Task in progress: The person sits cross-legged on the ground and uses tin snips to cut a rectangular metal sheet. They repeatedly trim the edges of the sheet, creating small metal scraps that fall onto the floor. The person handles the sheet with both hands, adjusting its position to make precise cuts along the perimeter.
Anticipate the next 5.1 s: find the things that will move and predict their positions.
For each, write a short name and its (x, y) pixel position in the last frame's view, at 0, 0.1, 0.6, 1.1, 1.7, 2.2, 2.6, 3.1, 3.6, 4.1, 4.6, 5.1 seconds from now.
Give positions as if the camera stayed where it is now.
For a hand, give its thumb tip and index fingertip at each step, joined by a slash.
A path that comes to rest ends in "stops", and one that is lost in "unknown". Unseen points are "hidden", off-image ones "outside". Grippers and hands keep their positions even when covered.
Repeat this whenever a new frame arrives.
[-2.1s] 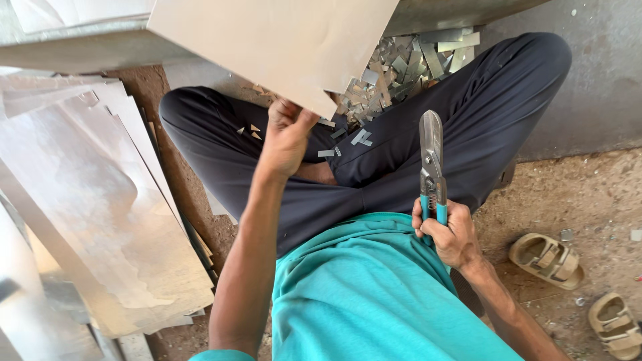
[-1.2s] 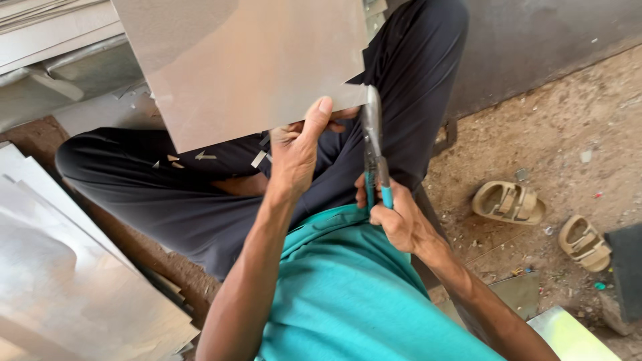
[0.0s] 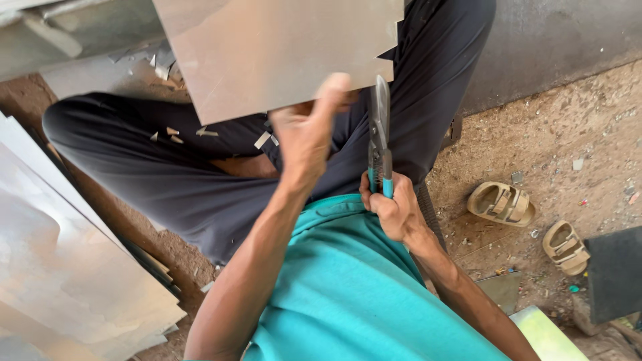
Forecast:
tin snips with teal handles: (380, 145) (385, 146) (305, 168) (348, 165) (354, 140) (300, 111) (282, 92) (385, 116) (335, 136) (323, 125) (372, 146) (354, 125)
rectangular metal sheet: (281, 45) (284, 37) (315, 56) outside outside outside outside outside (250, 1) (244, 11) (148, 36) (151, 43)
left hand: (331, 82)/(328, 77) (264, 97)/(261, 92) (239, 138)/(223, 131) (205, 15)/(219, 58) (129, 54)/(138, 39) (156, 130)/(156, 112) (146, 135)/(130, 149) (63, 15)/(126, 52) (206, 109)/(214, 94) (186, 92)/(201, 94) (288, 63)/(299, 82) (312, 53)/(314, 46)
right hand: (376, 199)/(365, 191) (381, 209)/(369, 195) (336, 223)/(319, 204) (367, 206)/(364, 205) (369, 186)/(365, 186) (342, 146)/(320, 134) (321, 105)/(318, 101) (410, 153)/(406, 154) (368, 184)/(346, 166) (355, 164)/(354, 163) (371, 202)/(357, 181) (355, 181)/(346, 174)

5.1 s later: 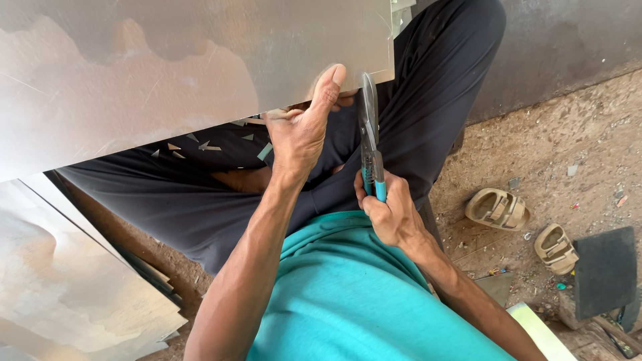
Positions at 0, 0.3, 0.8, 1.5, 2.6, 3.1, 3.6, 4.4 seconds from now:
tin snips with teal handles: (371, 145) (368, 162) (307, 159) (306, 155) (392, 143) (384, 133) (387, 132) (388, 123)
rectangular metal sheet: (181, 62) (169, 69) (193, 67) (200, 72) (206, 27) outside outside outside
left hand: (338, 78)/(339, 69) (316, 79)/(311, 71) (223, 162)/(181, 117) (215, 166)/(202, 128) (376, 81)/(380, 83) (328, 103)/(318, 115) (353, 75)/(352, 67) outside/(347, 0)
right hand: (371, 202)/(360, 193) (369, 220)/(353, 206) (347, 210)/(315, 179) (339, 193)/(336, 190) (376, 202)/(361, 174) (406, 174)/(407, 162) (387, 179)/(376, 174) (389, 169)/(377, 163)

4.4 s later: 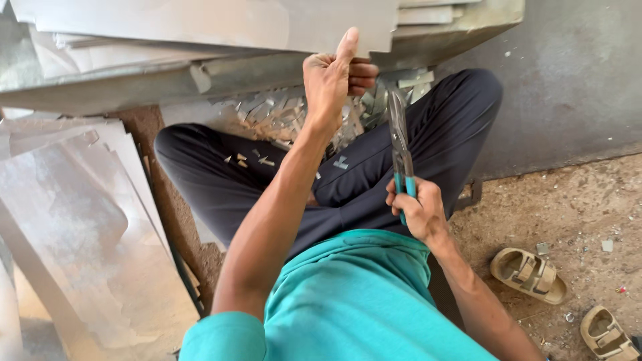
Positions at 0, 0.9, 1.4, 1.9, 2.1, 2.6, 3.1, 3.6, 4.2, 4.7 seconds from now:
tin snips with teal handles: (401, 155) (425, 85) (371, 138) (361, 21) outside outside outside (318, 107) (289, 170) (361, 155)
rectangular metal sheet: (226, 18) (194, 10) (186, 8) (86, 27) (48, 35) (67, 39) (54, 44) (141, 46) (136, 238) (120, 258)
left hand: (351, 33)/(366, 62) (328, 43)/(341, 69) (211, 7)/(243, 35) unknown
right hand: (400, 194)/(392, 190) (419, 124)/(419, 135) (371, 174)/(368, 178) (372, 66)/(369, 49) outside outside outside (332, 131)/(334, 135) (319, 190)/(317, 189) (368, 187)/(360, 157)

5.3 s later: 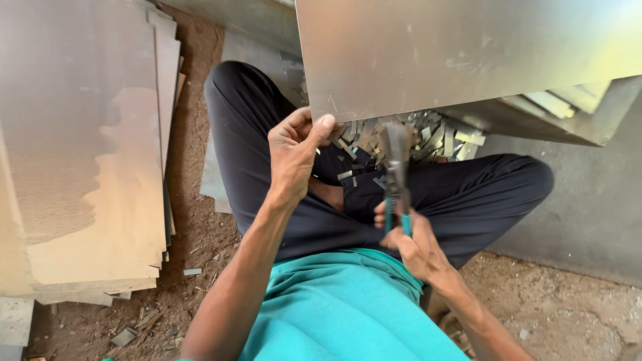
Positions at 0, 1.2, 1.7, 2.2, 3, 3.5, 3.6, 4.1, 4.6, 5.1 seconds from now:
tin snips with teal handles: (397, 186) (400, 211) (404, 209) (407, 204) (415, 205) (385, 165) (386, 164) (400, 179) (395, 175) (427, 222)
rectangular metal sheet: (466, 48) (326, 102) (312, 114) (314, 123) (358, 102) (385, 92) (382, 91) (402, 93) (399, 99) (408, 101)
left hand: (331, 114)/(334, 109) (388, 146)/(389, 155) (410, 166)/(408, 160) (409, 166)/(408, 165) (372, 140)/(367, 132) (328, 138)/(308, 106) (326, 135)/(306, 105) (357, 134)/(338, 101) (367, 137)/(346, 105) (388, 144)/(381, 114)
right hand: (396, 234)/(383, 212) (388, 263)/(376, 234) (386, 258)/(381, 218) (385, 245)/(377, 231) (416, 242)/(406, 238) (404, 204)/(383, 185) (409, 207)/(392, 191) (407, 236)/(389, 209) (396, 224)/(389, 216) (422, 272)/(410, 264)

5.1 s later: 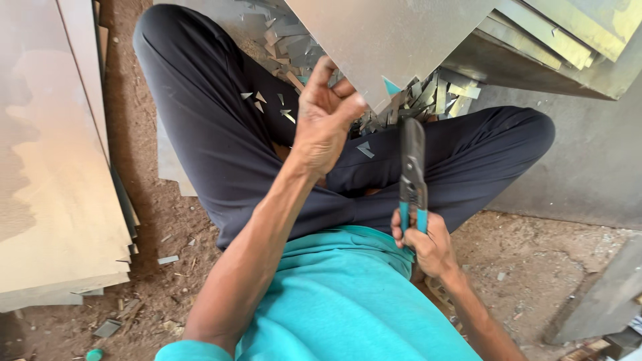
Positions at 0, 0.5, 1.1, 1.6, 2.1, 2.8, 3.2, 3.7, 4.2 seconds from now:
tin snips with teal handles: (412, 180) (406, 194) (417, 204) (421, 193) (420, 195) (369, 178) (369, 179) (371, 171) (382, 187)
rectangular metal sheet: (386, 38) (369, 40) (389, 64) (426, 86) (422, 86) (458, 97) (465, 103) (466, 110) (505, 68)
left hand: (365, 97)/(355, 58) (360, 97)/(357, 86) (406, 131)/(400, 129) (455, 148)/(454, 146) (461, 146)/(453, 140) (358, 109)/(355, 102) (354, 117)/(342, 104) (362, 119)/(333, 103) outside/(406, 38)
right hand: (408, 234)/(395, 226) (395, 244)/(385, 233) (398, 245)/(386, 217) (396, 234)/(386, 229) (399, 237)/(391, 222) (375, 238)/(358, 213) (377, 237)/(363, 212) (378, 231)/(362, 208) (386, 232)/(384, 227)

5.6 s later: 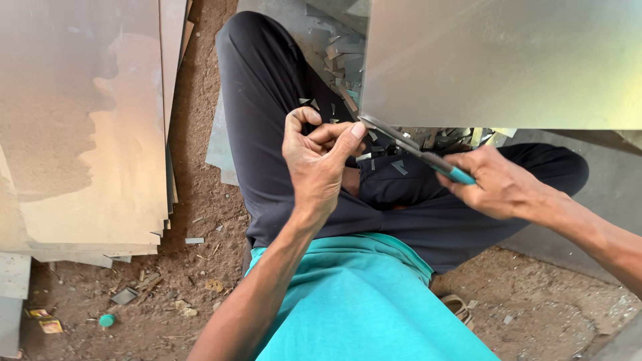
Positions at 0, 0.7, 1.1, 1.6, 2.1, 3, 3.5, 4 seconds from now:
tin snips with teal handles: (421, 154) (446, 224) (434, 221) (438, 217) (448, 233) (445, 242) (429, 210) (429, 202)
rectangular metal sheet: (502, 60) (482, 112) (501, 143) (499, 153) (461, 128) (406, 99) (474, 126) (474, 116)
left hand: (356, 127)/(321, 121) (468, 150)/(469, 148) (417, 172)/(419, 156) (418, 177)/(418, 160) (420, 124)/(403, 155) (470, 164)/(465, 160) (416, 186)/(401, 132) (411, 179)/(401, 127)
right hand: (448, 186)/(452, 184) (450, 265)/(438, 261) (445, 274)/(430, 255) (454, 261)/(444, 253) (463, 286)/(445, 268) (437, 296)/(422, 271) (439, 271)/(414, 229) (437, 251)/(429, 244)

